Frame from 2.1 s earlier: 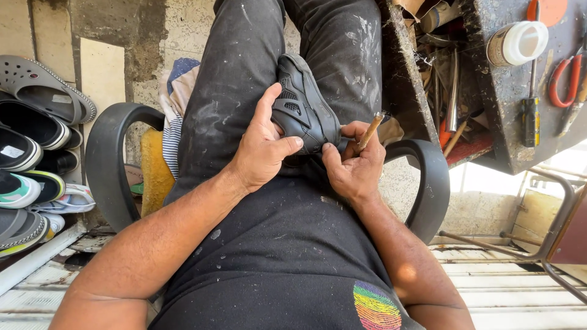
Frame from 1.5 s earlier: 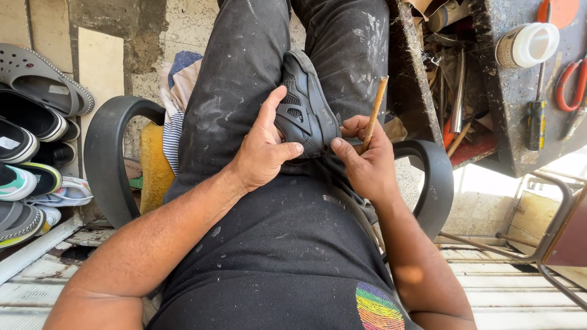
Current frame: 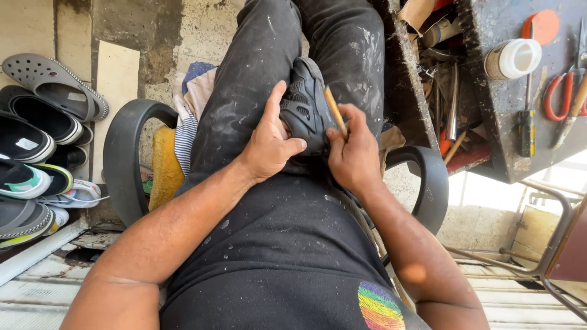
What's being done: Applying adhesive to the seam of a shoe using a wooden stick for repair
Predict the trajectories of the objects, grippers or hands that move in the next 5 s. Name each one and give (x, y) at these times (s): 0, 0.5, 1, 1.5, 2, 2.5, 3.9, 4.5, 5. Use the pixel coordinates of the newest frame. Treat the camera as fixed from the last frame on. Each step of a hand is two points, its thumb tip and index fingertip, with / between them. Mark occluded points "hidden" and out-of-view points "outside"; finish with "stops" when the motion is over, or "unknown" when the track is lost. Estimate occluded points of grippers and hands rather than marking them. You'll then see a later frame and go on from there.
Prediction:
black sneaker: (306, 108) (323, 118) (313, 129) (315, 119) (311, 141) (317, 121) (331, 115) (337, 116) (335, 122)
thin wooden glue brush: (338, 116) (411, 75) (374, 82) (378, 78) (389, 84) (484, 94) outside (471, 123) (432, 125)
left hand: (305, 143)/(284, 84) (310, 103)/(276, 56) (326, 124)/(325, 72) (324, 102)/(315, 56) (333, 134)/(327, 98) (327, 99)/(323, 90) (351, 104)/(341, 83) (353, 102)/(340, 86) (355, 103)/(338, 91)
right hand: (330, 131)/(340, 106) (363, 113)/(365, 63) (347, 107)/(342, 77) (348, 89)/(350, 74) (347, 120)/(348, 84) (461, 79)/(417, 86) (580, 61)/outside (408, 110)/(420, 109) (380, 103)/(385, 104)

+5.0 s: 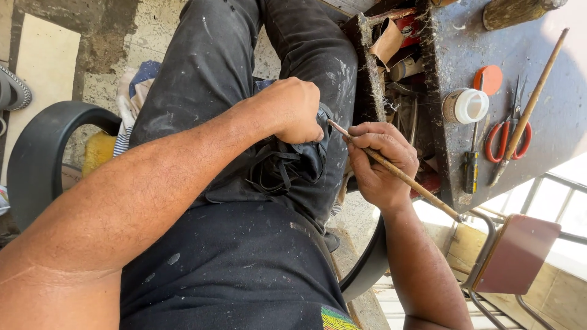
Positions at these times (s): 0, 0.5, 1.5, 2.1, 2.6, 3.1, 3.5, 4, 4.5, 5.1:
black sneaker: (301, 151) (300, 152) (301, 152) (299, 150) (301, 151) (301, 149) (301, 150) (301, 154) (296, 178) (295, 186)
thin wooden glue brush: (394, 171) (388, 179) (384, 171) (391, 176) (380, 180) (377, 183) (375, 176) (432, 168) (362, 143) (349, 153)
left hand: (322, 135)/(306, 119) (322, 135)/(307, 119) (321, 135)/(306, 117) (322, 132)/(306, 118) (319, 133)/(304, 117) (320, 136)/(304, 121) (321, 135)/(304, 120) (323, 140)/(319, 111) (305, 190)/(328, 138) (318, 177)/(325, 153)
right hand: (347, 141)/(352, 143) (343, 142)/(344, 151) (343, 134)/(345, 143) (349, 145)/(348, 155) (344, 145)/(339, 152) (343, 145)/(340, 152) (340, 140)/(339, 147) (370, 161)/(367, 166) (331, 162)/(312, 143) (323, 171)/(315, 174)

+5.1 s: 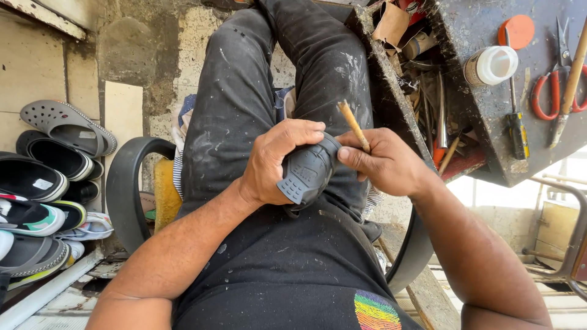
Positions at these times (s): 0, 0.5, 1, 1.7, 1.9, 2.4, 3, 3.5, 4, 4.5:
black sneaker: (308, 170) (306, 165) (311, 167) (311, 162) (317, 158) (315, 160) (321, 177) (329, 181) (304, 162) (311, 166)
thin wooden glue brush: (358, 133) (426, 141) (398, 169) (390, 170) (364, 208) (380, 130) (382, 142) (376, 148) (351, 129) (356, 122)
left hand: (322, 156)/(326, 134) (330, 145)/(338, 121) (339, 146)/(349, 128) (346, 140)/(355, 122) (350, 137)/(357, 120) (332, 134)/(336, 112) (336, 159)/(337, 143) (341, 168)/(343, 153) (314, 141)/(313, 124) (326, 146)/(320, 128)
right hand: (336, 153)/(330, 159) (356, 159)/(373, 120) (344, 174)/(361, 154) (342, 164)/(359, 169) (342, 176)/(349, 187) (346, 148)/(342, 134) (350, 162)/(345, 158) (356, 158)/(352, 166) (339, 134)/(327, 138) (347, 138)/(341, 152)

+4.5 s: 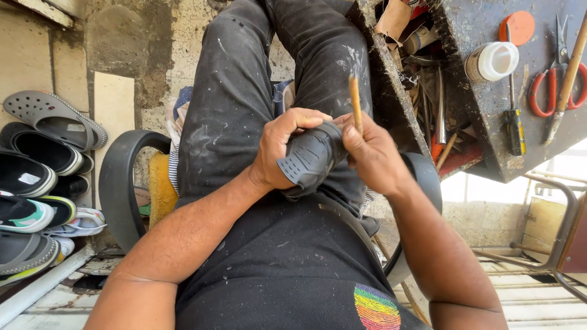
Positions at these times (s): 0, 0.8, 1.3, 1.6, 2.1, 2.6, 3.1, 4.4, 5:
black sneaker: (311, 159) (296, 132) (285, 108) (288, 86) (265, 68) (291, 62) (300, 39) (329, 30) (336, 37)
thin wooden glue brush: (357, 115) (333, 114) (354, 117) (342, 126) (400, 131) (342, 111) hidden outside outside
left hand: (327, 138)/(321, 120) (296, 101)/(303, 89) (294, 112)/(272, 76) (316, 123)/(268, 58) (299, 88)/(227, 38) (333, 115)/(283, 62) (326, 89)/(297, 53) (339, 77)/(327, 44) (346, 80)/(325, 52)
right hand: (347, 130)/(340, 145) (321, 138)/(316, 117) (331, 136)/(331, 126) (308, 152)/(319, 142) (354, 155)/(361, 139) (307, 146)/(313, 136) outside (532, 58)/(535, 49) (563, 58)/(570, 71)

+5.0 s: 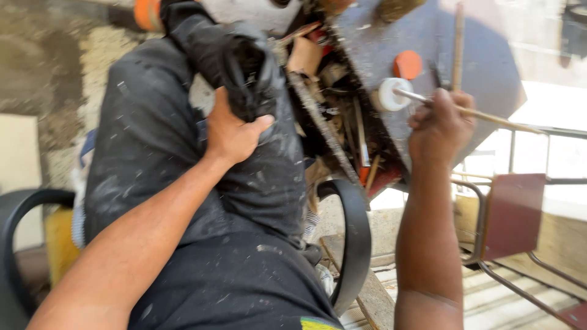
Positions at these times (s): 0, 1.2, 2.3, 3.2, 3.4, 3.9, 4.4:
black sneaker: (249, 78) (264, 80) stops
thin wooden glue brush: (466, 111) (337, 106) (343, 118) (331, 114) (328, 118) (335, 120) (342, 124)
right hand: (440, 93)/(447, 103) (289, 115)/(299, 115) (292, 120)/(303, 118) (281, 128)/(294, 129) (277, 131)/(291, 132) (284, 126)/(296, 131) (290, 120)/(300, 123)

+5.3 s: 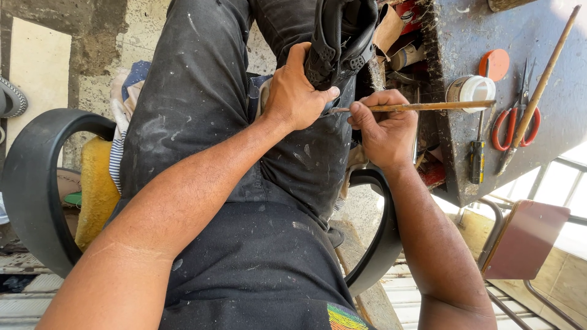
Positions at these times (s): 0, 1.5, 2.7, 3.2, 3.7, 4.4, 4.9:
black sneaker: (339, 52) (340, 52) (340, 54) (342, 54) (317, 36) (293, 69) (284, 67)
thin wooden glue brush: (413, 107) (408, 120) (412, 105) (405, 102) (436, 115) (366, 118) (366, 107)
left hand: (336, 89)/(311, 49) (337, 88)/(312, 48) (336, 88)/(312, 49) (338, 88)/(313, 48) (327, 83)/(315, 57) (331, 110)/(290, 62) (319, 85)/(290, 54)
right hand: (353, 102)/(363, 108) (355, 99)/(362, 105) (350, 101)/(362, 109) (345, 103)/(358, 111) (405, 124)/(410, 110) (337, 144)/(317, 136) (338, 138)/(317, 123)

